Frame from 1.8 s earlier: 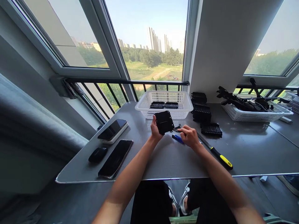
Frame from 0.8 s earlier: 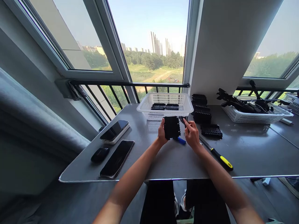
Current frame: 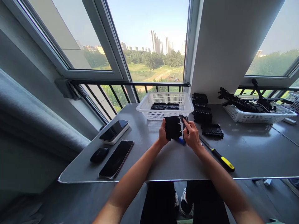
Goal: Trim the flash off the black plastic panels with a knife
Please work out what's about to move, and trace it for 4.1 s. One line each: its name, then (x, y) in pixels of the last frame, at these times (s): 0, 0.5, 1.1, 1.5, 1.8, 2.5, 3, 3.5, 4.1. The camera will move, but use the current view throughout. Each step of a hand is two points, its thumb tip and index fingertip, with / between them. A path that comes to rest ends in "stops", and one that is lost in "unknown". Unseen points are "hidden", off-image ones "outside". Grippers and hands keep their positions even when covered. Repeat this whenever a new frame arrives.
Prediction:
black plastic panel: (173, 128) (178, 131) (174, 129) (170, 127) (172, 127) (178, 131) (176, 130) (176, 130) (178, 131)
gray sandpaper strip: (183, 120) (183, 125) (178, 128) (175, 133) (178, 138) (180, 125) (178, 128) (177, 131) (179, 126)
left hand: (165, 119)/(175, 118) (173, 122)/(180, 121) (165, 120)/(175, 119) (162, 119)/(171, 117) (164, 119)/(172, 117) (172, 122)/(182, 123) (169, 120)/(178, 119) (169, 120)/(178, 120) (173, 122)/(182, 122)
right hand: (186, 128)/(183, 119) (182, 131)/(181, 121) (179, 135)/(176, 128) (178, 136)/(176, 138) (181, 133)/(179, 137) (180, 132)/(177, 121) (178, 134)/(175, 125) (180, 133)/(177, 132) (180, 132)/(176, 122)

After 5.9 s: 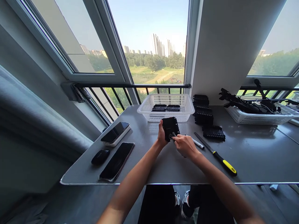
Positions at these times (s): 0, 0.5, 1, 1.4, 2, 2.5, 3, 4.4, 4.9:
black plastic panel: (171, 129) (176, 132) (177, 132) (172, 130) (178, 133) (173, 129) (179, 134) stops
gray sandpaper strip: (173, 136) (178, 138) (178, 139) (174, 138) (180, 130) (170, 134) (178, 126) (185, 125) (188, 134)
left hand: (162, 120)/(172, 118) (168, 122)/(178, 121) (168, 122)/(178, 120) (161, 121)/(171, 117) (173, 124)/(182, 123) (166, 120)/(173, 116) (175, 123)/(182, 120) (177, 125)/(175, 124) (180, 127)/(176, 124)
right hand: (176, 141)/(173, 141) (183, 133)/(177, 124) (178, 136)/(171, 137) (175, 141)/(170, 145) (183, 133)/(178, 123) (174, 142)/(166, 137) (180, 133)/(174, 123) (185, 126)/(184, 126) (186, 125)/(187, 127)

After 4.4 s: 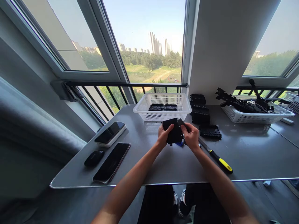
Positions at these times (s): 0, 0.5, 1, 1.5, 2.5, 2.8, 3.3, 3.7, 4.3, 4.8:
black plastic panel: (173, 131) (174, 133) (174, 133) (174, 134) (167, 128) (161, 125) (174, 134) (175, 136) (164, 127) (176, 137)
gray sandpaper strip: (182, 124) (184, 134) (184, 135) (185, 136) (180, 143) (180, 139) (187, 124) (180, 126) (171, 136) (181, 126)
left hand: (174, 125)/(172, 123) (176, 127)/(173, 124) (176, 127)/(173, 124) (177, 127)/(173, 124) (167, 121)/(165, 120) (161, 117)/(158, 117) (174, 125)/(174, 124) (174, 125)/(174, 127) (159, 118)/(162, 120) (172, 125)/(175, 128)
right hand: (182, 126)/(180, 126) (183, 125)/(183, 127) (181, 127)/(181, 126) (183, 124)/(182, 125) (177, 131)/(179, 134) (181, 127)/(181, 128) (187, 123)/(189, 117) (182, 129)/(176, 126) (176, 136)/(170, 138) (183, 128)/(178, 124)

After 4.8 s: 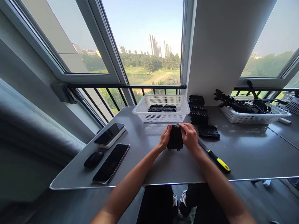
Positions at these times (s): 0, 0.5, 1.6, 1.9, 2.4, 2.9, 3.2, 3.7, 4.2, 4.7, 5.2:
black plastic panel: (175, 138) (168, 131) (173, 136) (166, 130) (175, 137) (176, 140) (175, 136) (165, 125) (170, 121) (176, 126) (174, 130)
gray sandpaper strip: (179, 126) (169, 139) (170, 134) (166, 145) (182, 130) (174, 129) (169, 132) (168, 137) (179, 137) (186, 130) (183, 133)
left hand: (171, 125)/(174, 129) (161, 121)/(165, 124) (164, 123)/(171, 126) (155, 122)/(163, 123) (166, 123)/(175, 124) (169, 127)/(181, 132) (159, 123)/(175, 126) (156, 120)/(162, 120) (170, 126)/(167, 121) (176, 131)/(177, 128) (175, 127)/(174, 126)
right hand: (181, 128)/(177, 124) (173, 139)/(166, 141) (174, 136)/(167, 136) (169, 143)/(165, 146) (182, 128)/(178, 124) (177, 132)/(171, 129) (172, 136)/(165, 137) (174, 138)/(167, 139) (180, 127)/(179, 126) (188, 124)/(188, 123) (183, 125)/(183, 124)

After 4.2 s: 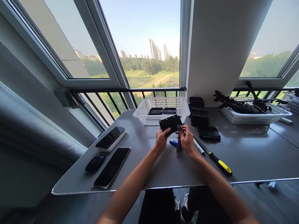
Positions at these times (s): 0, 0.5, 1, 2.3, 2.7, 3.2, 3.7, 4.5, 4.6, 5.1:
black plastic panel: (171, 124) (177, 129) (174, 132) (170, 129) (171, 131) (171, 129) (178, 133) (174, 125) (175, 124) (169, 128)
gray sandpaper strip: (179, 139) (186, 132) (184, 135) (185, 147) (188, 149) (186, 138) (185, 137) (185, 136) (185, 136) (176, 136)
left hand: (170, 129)/(167, 123) (176, 134)/(178, 130) (175, 130)/(174, 128) (172, 128)/(170, 125) (174, 131)/(171, 127) (175, 130)/(171, 124) (173, 135)/(175, 135) (167, 133)/(173, 125) (169, 133)/(172, 123) (166, 127)/(172, 126)
right hand: (180, 130)/(180, 128) (188, 126)/(188, 125) (184, 127)/(183, 126) (177, 136)/(180, 139) (178, 140)/(180, 142) (183, 128)/(183, 129) unknown

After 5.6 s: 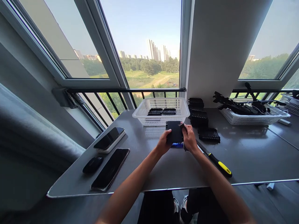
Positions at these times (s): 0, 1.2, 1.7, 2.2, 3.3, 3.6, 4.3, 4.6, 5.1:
black plastic panel: (174, 132) (176, 135) (170, 128) (176, 128) (174, 128) (173, 128) (170, 127) (170, 127) (168, 125)
gray sandpaper strip: (184, 132) (180, 128) (180, 132) (186, 141) (186, 125) (183, 127) (180, 133) (186, 128) (186, 135)
left hand: (172, 129)/(176, 129) (178, 135)/(174, 129) (172, 132)/(169, 126) (169, 129)/(168, 126) (175, 133)/(174, 131) (175, 133)/(173, 129) (172, 131)/(170, 127) (172, 131)/(170, 127) (172, 130)/(169, 125)
right hand: (184, 128)/(180, 123) (184, 130)/(179, 127) (180, 132)/(179, 132) (186, 128)/(185, 129) (188, 126)/(187, 125) (183, 130)/(180, 127) (182, 134)/(177, 133) (188, 129)/(184, 126) (188, 132)/(185, 136)

